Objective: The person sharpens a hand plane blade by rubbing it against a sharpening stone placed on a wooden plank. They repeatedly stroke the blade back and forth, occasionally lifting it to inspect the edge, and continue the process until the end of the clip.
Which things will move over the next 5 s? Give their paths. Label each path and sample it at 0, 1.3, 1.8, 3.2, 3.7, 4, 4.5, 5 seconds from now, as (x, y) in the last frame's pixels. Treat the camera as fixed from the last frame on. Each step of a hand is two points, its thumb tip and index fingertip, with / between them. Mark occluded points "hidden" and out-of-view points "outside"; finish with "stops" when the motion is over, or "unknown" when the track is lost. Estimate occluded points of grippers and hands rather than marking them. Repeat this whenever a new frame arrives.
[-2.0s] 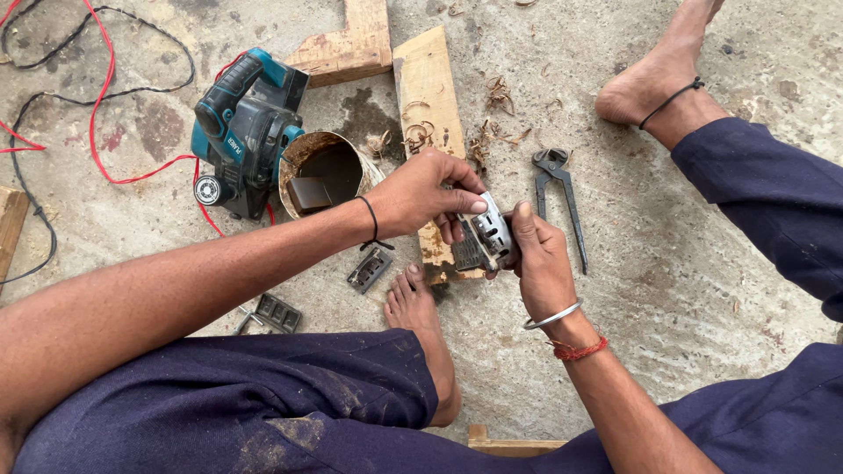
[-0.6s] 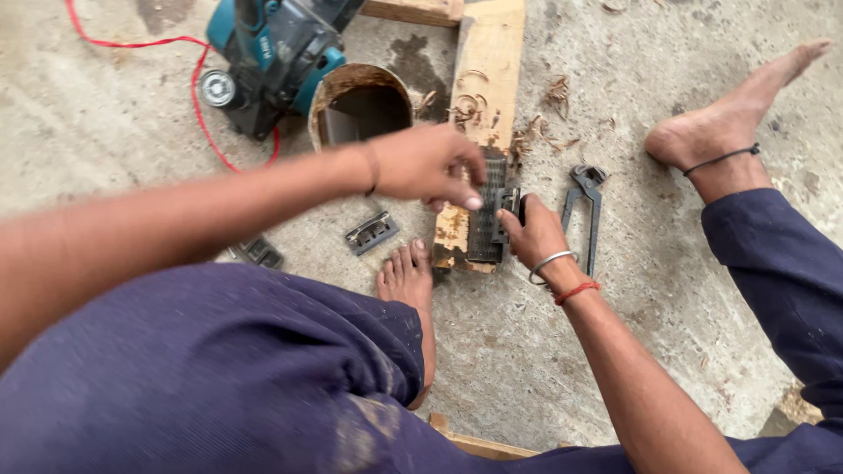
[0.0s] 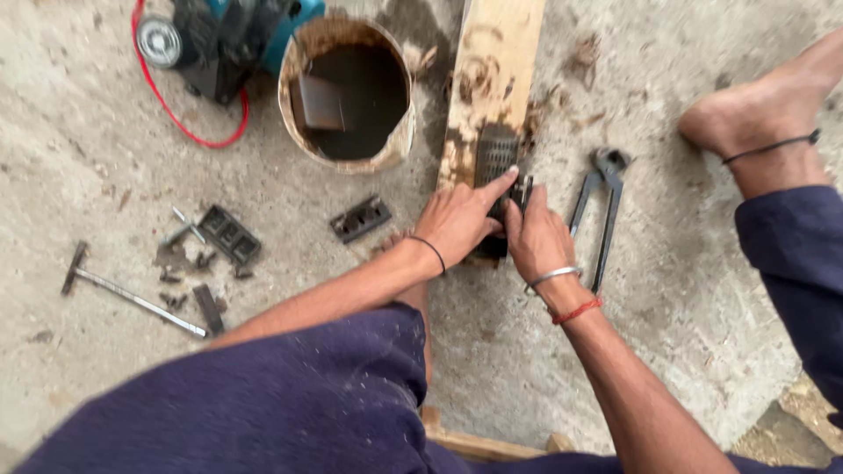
metal planer blade in holder: (520, 195) (512, 216) (508, 217) (515, 154) (512, 146) (510, 167) (501, 196) (497, 214)
left hand: (495, 226)/(511, 166) (478, 241)/(503, 188) (478, 248)/(501, 193) (485, 191)/(511, 133) (479, 179)/(506, 124) (480, 207)/(502, 156) (467, 230)/(492, 177) (469, 247)/(490, 192)
right hand: (507, 205)/(532, 202) (504, 229)/(527, 224) (505, 226)/(518, 233) (505, 172)/(519, 177) (504, 162)/(520, 164) (501, 188)/(517, 191) (495, 210)/(511, 216) (491, 224)/(512, 224)

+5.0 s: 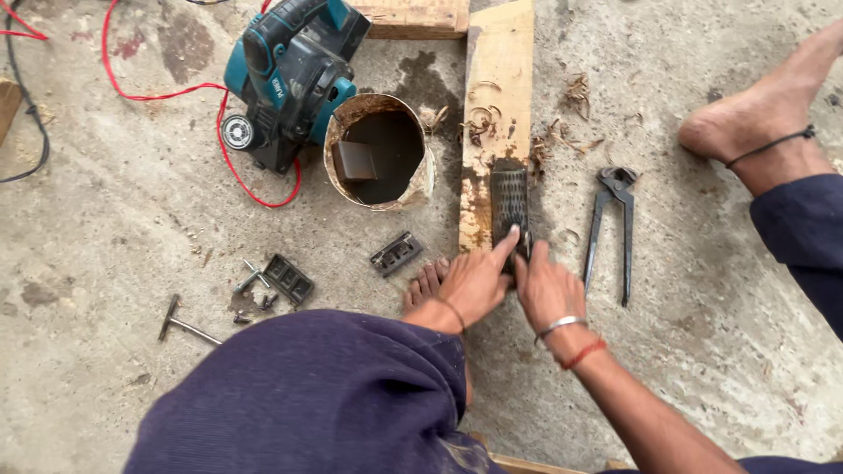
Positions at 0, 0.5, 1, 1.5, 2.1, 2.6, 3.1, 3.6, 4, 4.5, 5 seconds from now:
metal planer blade in holder: (523, 245) (524, 251) (523, 233) (519, 213) (521, 243) (517, 207) (524, 274) (528, 243) (536, 224) (534, 223) (529, 195)
left hand: (500, 278)/(513, 225) (505, 280)/(512, 228) (503, 267)/(509, 215) (495, 249)/(507, 196) (497, 274)/(509, 222) (499, 239)/(505, 188) (498, 281)/(511, 245) (517, 261)/(515, 252) (501, 245)/(493, 213) (522, 253)/(518, 197) (515, 228)/(514, 182)
right hand: (518, 254)/(539, 253) (520, 259)/(538, 259) (515, 241)/(537, 240) (517, 228)/(531, 232) (518, 252)/(535, 258) (515, 217)/(530, 226) (527, 264)/(529, 292) (560, 230)/(536, 254) (531, 228)/(533, 237) (528, 223)/(545, 233) (528, 202)/(540, 219)

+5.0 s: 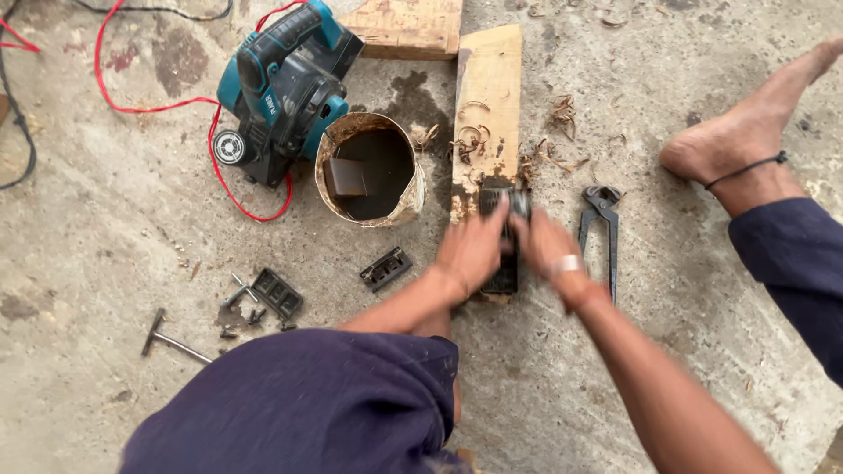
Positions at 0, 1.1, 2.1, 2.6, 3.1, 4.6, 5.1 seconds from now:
metal planer blade in holder: (518, 211) (519, 230) (515, 236) (595, 126) (562, 145) (528, 226) (524, 227)
left hand: (504, 243)/(503, 198) (496, 256)/(503, 213) (430, 199)/(441, 173) (462, 154)/outside (523, 165)/(588, 67) (516, 257)/(513, 200) (501, 258)/(508, 205)
right hand: (516, 217)/(529, 234) (517, 238)/(527, 256) (525, 227)/(521, 258) (612, 74)/(593, 153) (581, 90)/(561, 193) (520, 230)/(538, 233) (520, 236)/(535, 236)

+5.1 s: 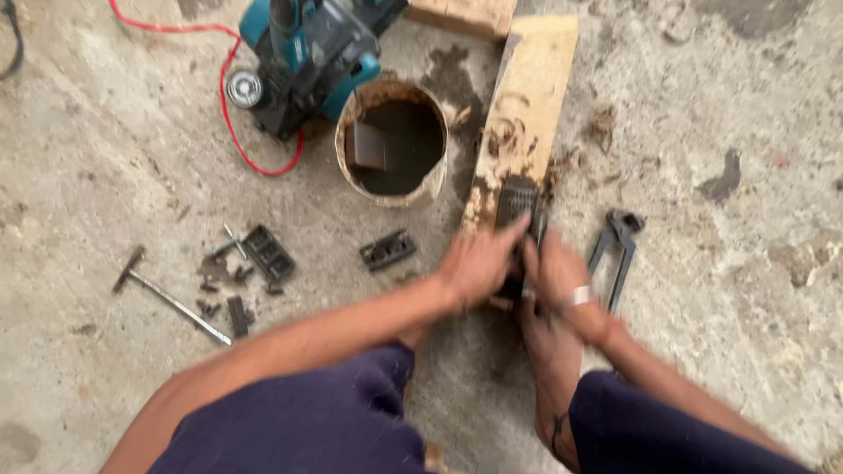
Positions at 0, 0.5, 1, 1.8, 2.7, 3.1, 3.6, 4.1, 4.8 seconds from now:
metal planer blade in holder: (536, 234) (528, 249) (521, 282) (644, 214) (670, 189) (653, 149) (149, 104) (227, 144) (361, 219)
dark sharpening stone: (514, 224) (514, 224) (514, 224) (512, 204) (367, 122) stops
black rectangular blade-setting gauge: (269, 254) (269, 254) (269, 254) (269, 254) (269, 254) (269, 254) (269, 254) (269, 254) (275, 225)
left hand: (508, 262)/(526, 209) (496, 272)/(518, 227) (500, 303)/(508, 263) (517, 282)/(523, 249) (372, 35)/outside outside unknown
right hand: (530, 243)/(544, 245) (522, 257)/(539, 258) (513, 290)/(534, 285) (627, 194)/(649, 248) (663, 168)/(670, 226) (647, 118)/(635, 198) (59, 102)/(192, 144) (197, 154)/(224, 149) (347, 213)/(366, 228)

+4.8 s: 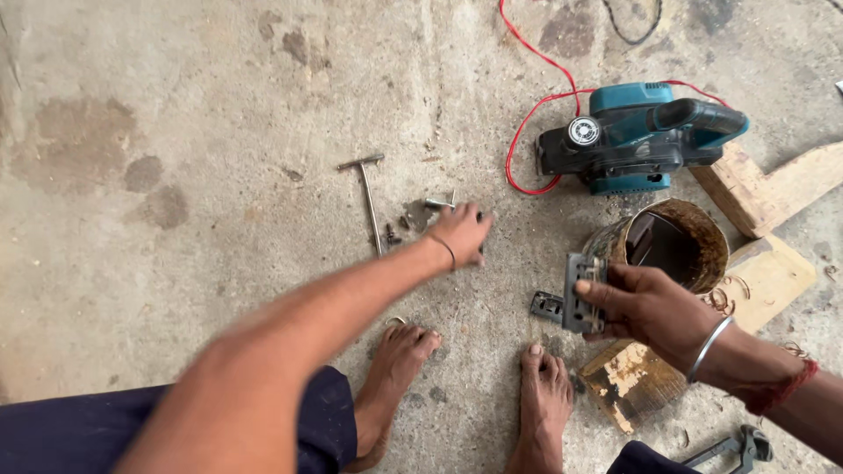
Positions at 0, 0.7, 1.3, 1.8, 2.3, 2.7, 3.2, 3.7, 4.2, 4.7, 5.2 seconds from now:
metal planer blade in holder: (585, 292) (620, 224) (799, 196) outside (835, 204) (822, 182) (725, 202) (696, 205) (671, 211) (669, 202) (664, 202)
black rectangular blade-setting gauge: (477, 230) (496, 201) (596, 197) (699, 194) (689, 203) (674, 222) (661, 204) (649, 211) (637, 212) stops
left hand: (480, 260)/(485, 217) (490, 183)/(507, 160) (563, 190)/(604, 153) (641, 192)/(702, 141) (622, 187)/(657, 145) (632, 176)/(630, 138) (648, 162)/(643, 145) (671, 134)/(660, 157) (659, 132)/(668, 140) (659, 130)/(668, 139) (677, 123)/(686, 138)
right hand: (586, 283)/(575, 299) (629, 218)/(609, 225) (835, 179)/(790, 143) outside outside/(818, 172) outside/(814, 152) (784, 203)/(707, 147) (746, 204)/(716, 166) (694, 212)/(715, 163) (701, 200)/(734, 145) (716, 189)/(736, 144)

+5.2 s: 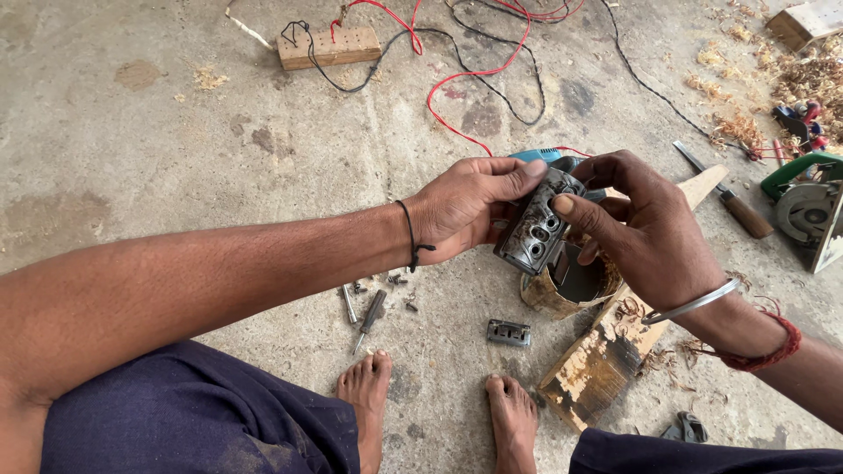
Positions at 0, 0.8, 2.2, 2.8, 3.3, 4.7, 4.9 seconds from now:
metal planer blade in holder: (541, 221) (540, 230) (564, 193) (575, 191) (567, 170) (568, 185) (571, 182)
black rectangular blade-setting gauge: (519, 220) (530, 240) (562, 201) (567, 199) (559, 182) (556, 189) (564, 190)
left hand: (535, 170)/(548, 181) (545, 242)/(568, 203) (536, 209)/(547, 171) (553, 206)/(562, 163) (556, 182)/(557, 146) (552, 215)/(560, 162) (556, 202)/(558, 188)
right hand: (563, 206)/(574, 181) (562, 214)/(559, 195) (616, 176)/(591, 189) (622, 170)/(591, 180) (569, 208)/(602, 156) (562, 239)/(588, 167) (557, 233)/(600, 161)

